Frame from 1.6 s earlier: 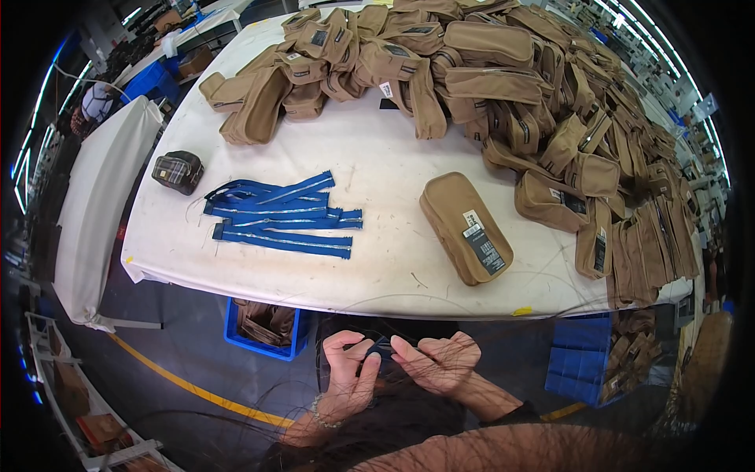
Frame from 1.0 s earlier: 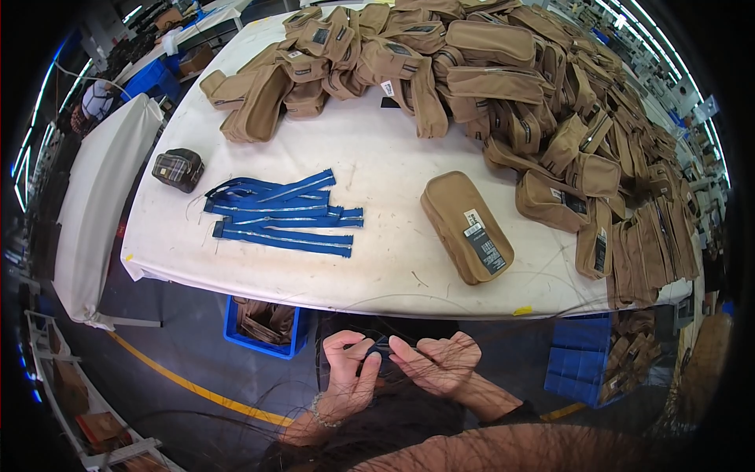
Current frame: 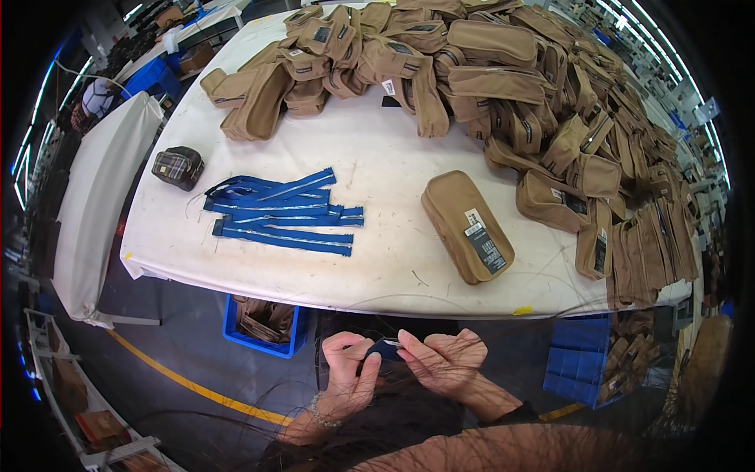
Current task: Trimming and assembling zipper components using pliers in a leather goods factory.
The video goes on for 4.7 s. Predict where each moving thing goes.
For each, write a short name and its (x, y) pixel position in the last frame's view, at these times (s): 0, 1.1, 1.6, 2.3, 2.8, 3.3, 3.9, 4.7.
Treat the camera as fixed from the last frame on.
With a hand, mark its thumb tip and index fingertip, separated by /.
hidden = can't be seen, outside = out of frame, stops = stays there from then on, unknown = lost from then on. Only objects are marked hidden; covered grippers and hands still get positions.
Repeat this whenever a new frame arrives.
left hand: (370, 356)/(358, 338) (368, 357)/(364, 345) (370, 356)/(351, 336) (363, 354)/(350, 344) (369, 357)/(354, 338) (376, 364)/(374, 353) (376, 363)/(374, 351) (369, 360)/(351, 345)
right hand: (406, 349)/(405, 332) (403, 353)/(401, 336) (402, 352)/(398, 338) (406, 351)/(403, 337) (403, 355)/(399, 339) (408, 355)/(406, 339) (407, 356)/(405, 340) (401, 367)/(399, 341)

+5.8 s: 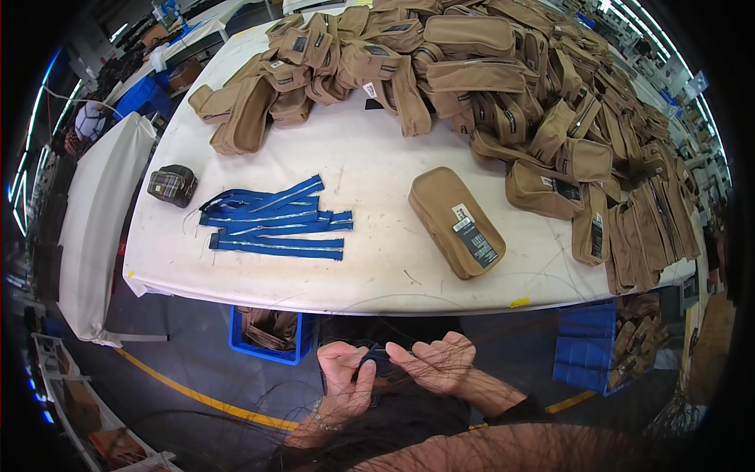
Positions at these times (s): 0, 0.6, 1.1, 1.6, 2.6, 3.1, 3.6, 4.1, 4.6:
left hand: (371, 370)/(349, 342) (370, 373)/(351, 343) (367, 367)/(356, 343) (369, 369)/(348, 345) (369, 368)/(362, 352) (371, 367)/(353, 349) (370, 368)/(362, 347) (369, 368)/(362, 352) (365, 364)/(345, 345)

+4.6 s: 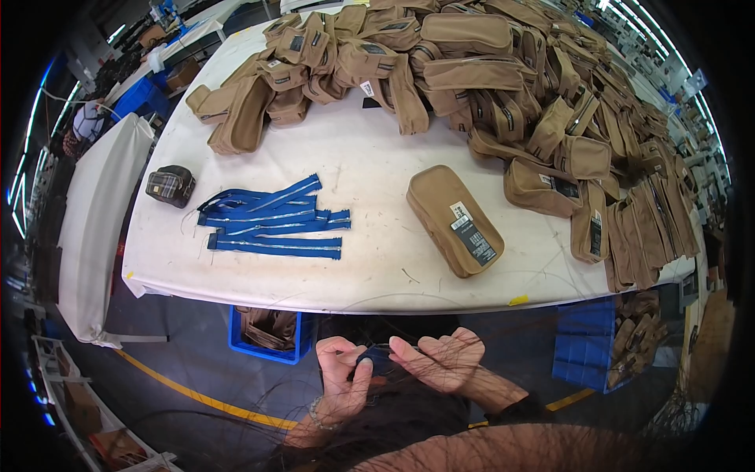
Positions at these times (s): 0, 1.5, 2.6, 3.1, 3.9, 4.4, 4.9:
left hand: (364, 363)/(344, 344) (365, 363)/(361, 349) (362, 357)/(347, 343) stops
right hand: (406, 351)/(396, 339) (397, 351)/(392, 333) (393, 360)/(389, 335) (393, 361)/(390, 337) (405, 355)/(392, 337) stops

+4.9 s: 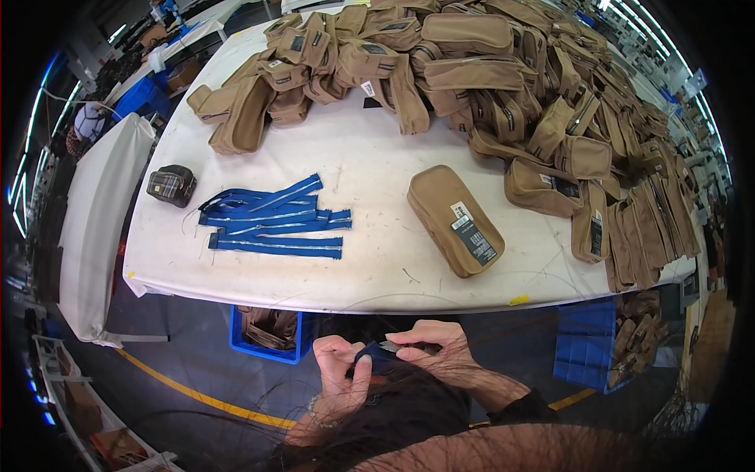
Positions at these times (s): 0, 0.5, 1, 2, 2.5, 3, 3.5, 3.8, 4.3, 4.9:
blue zipper with dark blue end tab: (374, 354) (363, 343) (361, 346) (359, 343) (361, 344) stops
small metal thread snips: (394, 347) (402, 347) (391, 349) (383, 358) (388, 357) stops
left hand: (364, 357)/(348, 345) (355, 347)/(356, 342) (354, 354)/(354, 347) (353, 347)/(336, 338) (355, 345)/(336, 339) (358, 344)/(337, 336) stops

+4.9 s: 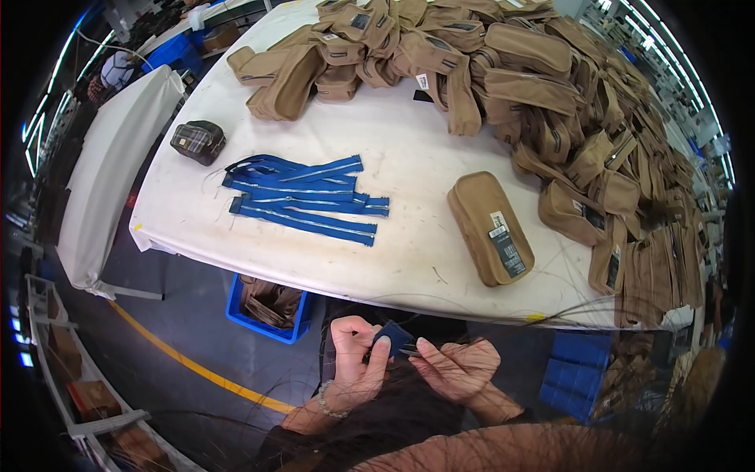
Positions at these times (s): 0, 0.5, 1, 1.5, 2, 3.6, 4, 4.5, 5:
small metal thread snips: (413, 350) (422, 349) (423, 349) (422, 349) (423, 351) (429, 346) stops
left hand: (389, 338)/(369, 327) (393, 337)/(375, 325) (397, 338)/(380, 326) stops
right hand: (421, 358)/(423, 341) (426, 355)/(426, 343) (428, 356)/(426, 344) (432, 355)/(425, 346) stops

